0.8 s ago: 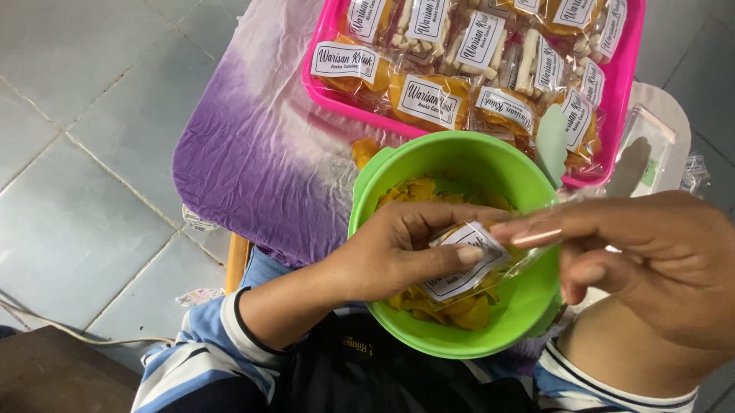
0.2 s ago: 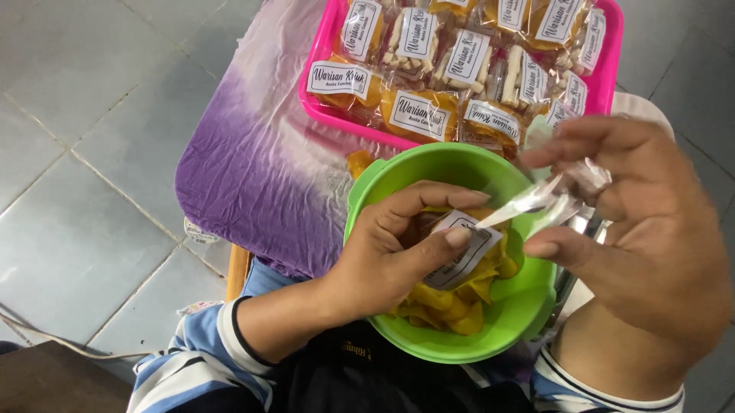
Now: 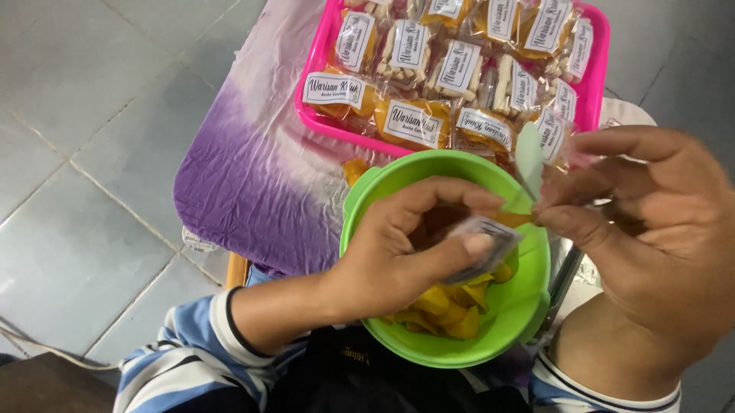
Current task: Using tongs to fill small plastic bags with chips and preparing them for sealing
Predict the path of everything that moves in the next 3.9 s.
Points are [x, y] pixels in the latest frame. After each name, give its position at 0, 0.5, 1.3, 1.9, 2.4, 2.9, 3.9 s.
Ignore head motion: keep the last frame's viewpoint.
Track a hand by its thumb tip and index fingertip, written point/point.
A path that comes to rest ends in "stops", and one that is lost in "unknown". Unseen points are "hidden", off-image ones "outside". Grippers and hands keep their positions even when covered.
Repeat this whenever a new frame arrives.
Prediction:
small labeled plastic bag of yellow chips: [480, 243] [550, 193] [565, 191] [584, 175] [593, 160] [605, 176] [611, 121]
thin clear adhesive backing strip: hidden [676, 96] [677, 81] [687, 63] [640, 77] hidden hidden
left hand: [481, 240]/[494, 202] [573, 144]/[567, 154] [552, 112]/[568, 110] [586, 149]/[635, 97] [578, 141]/[595, 129] [605, 142]/[574, 144] [598, 105]/[574, 128]
right hand: [540, 216]/[582, 140] [615, 159]/[697, 74] [671, 165]/[724, 120] [594, 184]/[651, 118] [593, 153]/[635, 118] [651, 165]/[654, 149] [612, 165]/[627, 103]

